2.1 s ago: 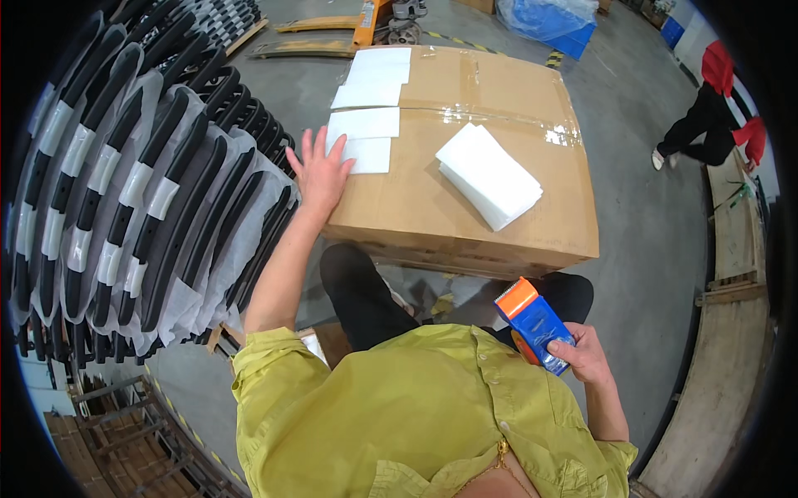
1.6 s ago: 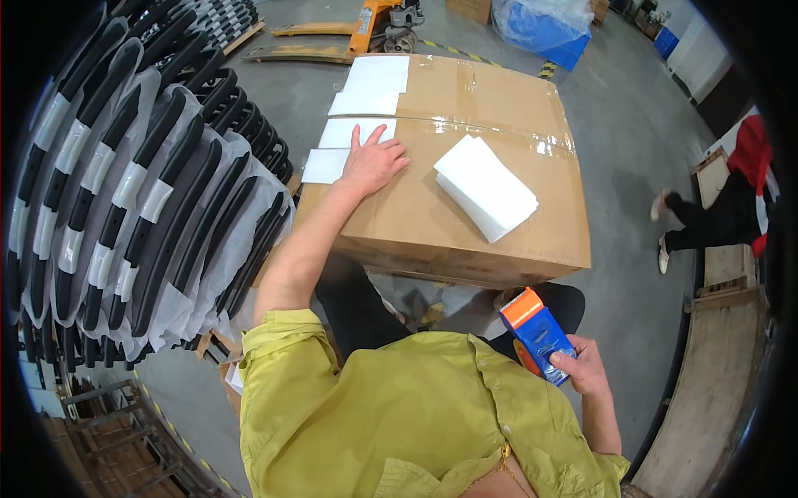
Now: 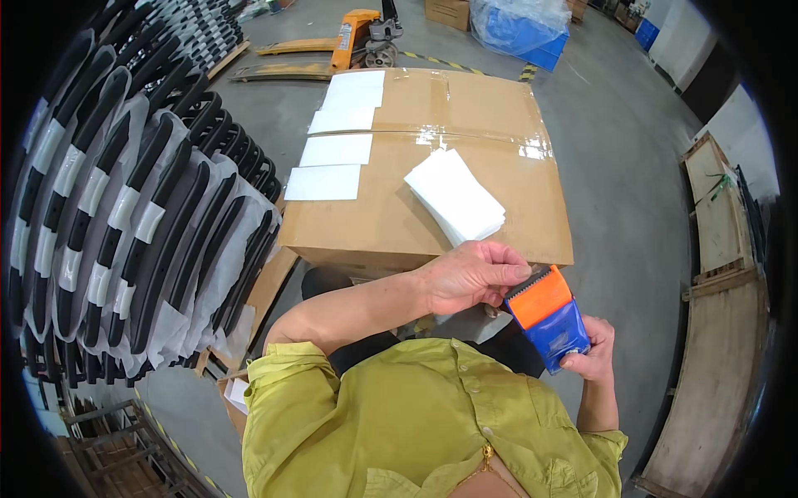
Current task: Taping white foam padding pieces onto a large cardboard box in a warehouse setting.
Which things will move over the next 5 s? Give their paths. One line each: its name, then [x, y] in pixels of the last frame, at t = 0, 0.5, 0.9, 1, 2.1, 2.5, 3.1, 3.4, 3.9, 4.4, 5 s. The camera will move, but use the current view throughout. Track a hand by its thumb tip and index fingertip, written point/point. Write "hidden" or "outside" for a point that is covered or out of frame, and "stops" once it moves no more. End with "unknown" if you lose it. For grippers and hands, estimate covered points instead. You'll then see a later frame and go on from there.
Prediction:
blue and orange tape dispenser: [549, 317] [533, 303] [532, 305] [533, 302] [522, 250] [509, 282] [505, 323] [492, 303] [508, 328] [508, 332] [542, 320]
white foam sheet: hidden hidden hidden hidden [454, 189] [443, 223] [397, 198] [525, 426] [330, 220] stops
left hand: [528, 266]/[525, 272] [502, 238]/[500, 251] [499, 248]/[495, 250] [503, 243]/[495, 245] [417, 154]/[398, 139] [435, 231]/[459, 245] [412, 221]/[430, 218] [493, 372]/[507, 364] [316, 242]/[310, 213] [341, 235]/[329, 205] [497, 213]/[491, 186]
right hand: [556, 362]/[561, 335] [549, 343]/[549, 328] [547, 341]/[545, 326] [548, 339]/[546, 324] [534, 252]/[528, 255] [527, 299]/[520, 290] [521, 360]/[522, 341] [509, 318]/[503, 325] [522, 336]/[517, 336] [525, 349]/[521, 345] [561, 356]/[558, 343]

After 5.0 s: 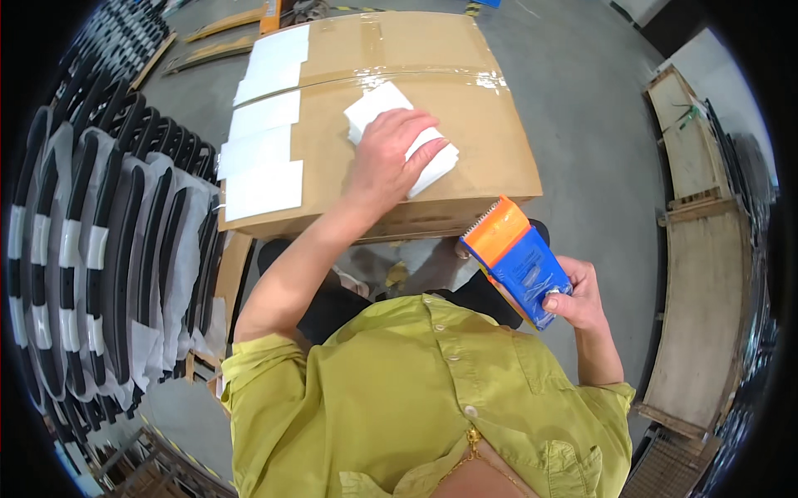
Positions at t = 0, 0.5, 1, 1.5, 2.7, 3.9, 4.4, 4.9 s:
blue and orange tape dispenser: [516, 261] [516, 256] [513, 242] [479, 202] [501, 276] [537, 256] [526, 260] [523, 270]
stack of white foam sheets: [401, 139] [416, 146] stops
white foam sheet: hidden hidden hidden [407, 137] [349, 127] [316, 24] [310, 36] [314, 29]
left hand: [446, 147]/[435, 119] [470, 190]/[478, 206] [407, 134]/[407, 139] [386, 104]/[370, 80] [373, 155]/[401, 159] [308, 35]/[303, 25] [304, 51]/[297, 42] [368, 76]/[361, 74]
right hand: [543, 301]/[538, 285] [535, 306]/[534, 274] [536, 281]/[529, 262] [498, 213]/[487, 214] [528, 313]/[521, 295] [552, 266]/[539, 270] [537, 272]/[530, 280] [533, 287]/[524, 287]

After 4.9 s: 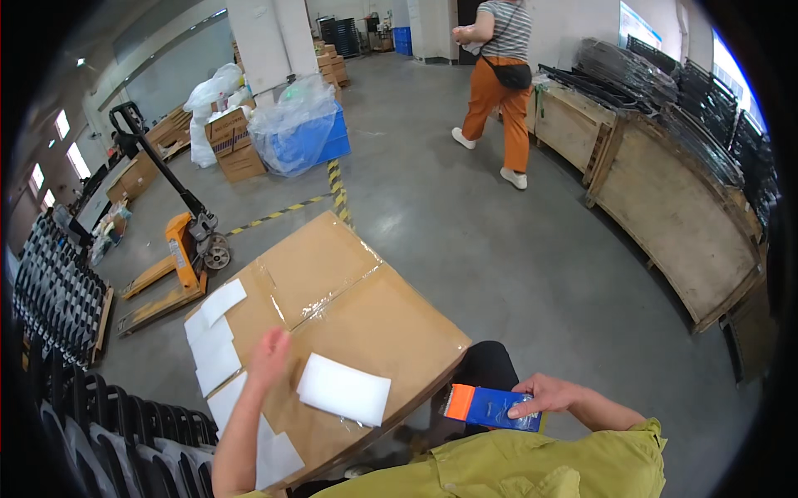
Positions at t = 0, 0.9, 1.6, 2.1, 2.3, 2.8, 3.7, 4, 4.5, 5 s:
blue and orange tape dispenser: [494, 407] [484, 418] [495, 401] [447, 397] [448, 401] [457, 433] [492, 409] [487, 407] [487, 409] [477, 416]
white foam sheet: hidden hidden hidden [361, 391] [361, 391] [356, 410] [244, 341] [234, 317] [237, 323] [235, 330]
left hand: [286, 335]/[280, 330] [415, 411]/[427, 407] [360, 391]/[363, 395] [334, 376]/[314, 364] [325, 397]/[297, 389] [384, 420]/[395, 408] [236, 367]/[224, 353] [232, 334]/[222, 326] [238, 330]/[225, 316] [415, 419]/[424, 410]
right hand: [508, 416]/[506, 414] [522, 435]/[500, 414] [525, 413]/[513, 399] [469, 404]/[461, 393] [466, 406]/[459, 396] [484, 444]/[478, 431] [514, 411]/[507, 409] [504, 410]/[502, 409] [509, 414]/[504, 410] [515, 439]/[503, 415]

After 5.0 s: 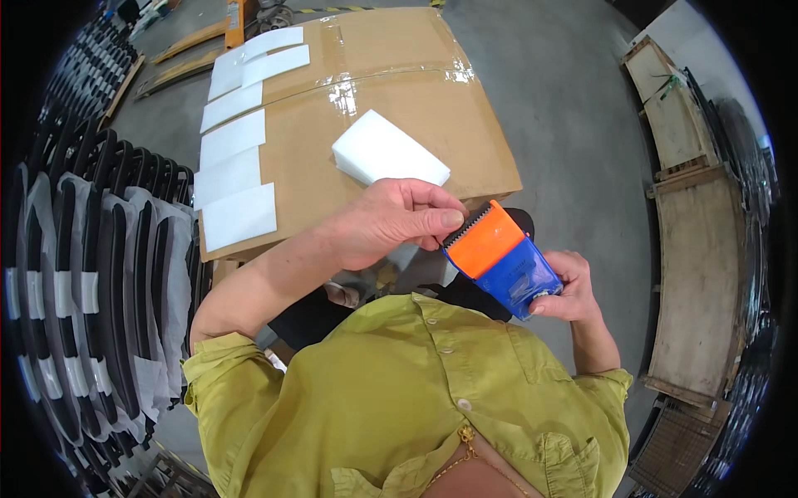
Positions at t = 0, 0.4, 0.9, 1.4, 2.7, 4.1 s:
blue and orange tape dispenser: [503, 260] [495, 253] [495, 228] [470, 217] [495, 268] [494, 263]
white foam sheet: hidden hidden hidden [386, 157] [361, 105] [271, 95]
left hand: [453, 213]/[462, 213] [446, 198]/[446, 213] [381, 137]/[371, 134] [345, 166]/[340, 164] [317, 139]/[308, 99] [434, 206]/[444, 205]
right hand: [527, 312]/[526, 278] [521, 300]/[517, 276] [521, 258]/[510, 242] [490, 225]/[477, 224] [513, 275]/[504, 276] [520, 313]/[517, 280]

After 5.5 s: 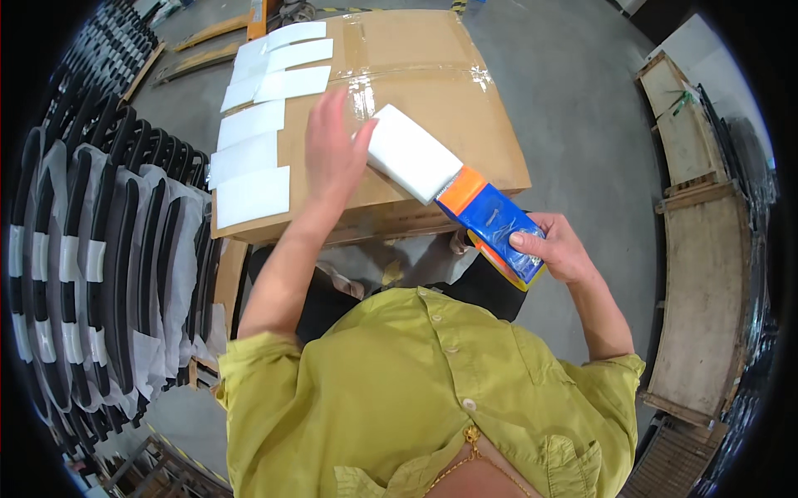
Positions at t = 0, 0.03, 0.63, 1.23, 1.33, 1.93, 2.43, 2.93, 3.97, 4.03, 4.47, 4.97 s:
blue and orange tape dispenser: [491, 224] [492, 224] [490, 262] [506, 273] [499, 282] [496, 271] [498, 273] [504, 271] [498, 269] [493, 268] [520, 262] [504, 226]
white foam sheet: [415, 149] [415, 149] [363, 155] [411, 148] [540, 278] [291, 106] [291, 120] [283, 117] stops
left hand: [369, 126]/[353, 116] [365, 132]/[349, 123] [409, 182]/[421, 179] [449, 206]/[453, 196] [477, 246]/[487, 244] [267, 128]/[256, 108] [282, 133]/[265, 125] [443, 208]/[449, 203] [451, 217]/[455, 230] [450, 219]/[453, 229] [400, 155]/[404, 163] [386, 121]/[377, 112]
right hand: [512, 238]/[502, 233] [512, 240]/[502, 236] [511, 297]/[506, 282] [527, 301]/[521, 288] [527, 283]/[520, 270] [511, 277]/[504, 280] [511, 286]/[501, 284] [530, 317]/[524, 286] [524, 312]/[519, 288] [522, 309]/[518, 287] [540, 290]/[532, 279] [524, 243]/[518, 243]

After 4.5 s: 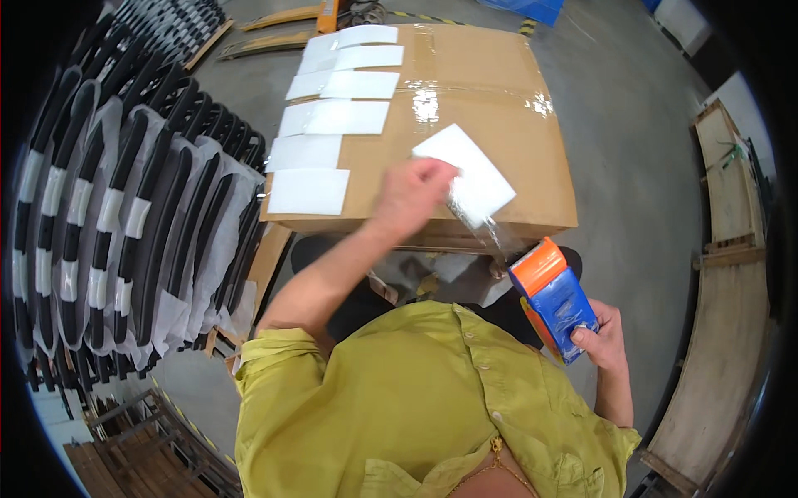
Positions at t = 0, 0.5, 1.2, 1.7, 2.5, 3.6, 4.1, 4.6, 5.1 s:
blue and orange tape dispenser: [552, 299] [544, 261] [528, 302] [539, 326] [528, 308] [550, 309] [579, 295] [575, 302] [573, 276]
stack of white foam sheets: [468, 174] [468, 174] [468, 174] [468, 174] [468, 174] [516, 169] [517, 169] [525, 170] [525, 170]
white foam sheet: hidden [472, 175] [448, 185] [561, 313] [360, 155] stops
left hand: [457, 175]/[460, 183] [447, 139]/[440, 128] [473, 217]/[479, 217] [508, 287]/[520, 283] [343, 167]/[335, 156] [518, 206]/[526, 174] [538, 209]/[544, 176] [569, 246]/[572, 250] [551, 213]/[550, 221]
right hand: [566, 330]/[561, 317] [560, 281]/[554, 280] [541, 334]/[538, 323] [550, 336]/[543, 332] [543, 321]/[532, 317] [564, 332]/[553, 319] [591, 326]/[581, 308] [580, 350]/[581, 318] [588, 311]/[584, 298]

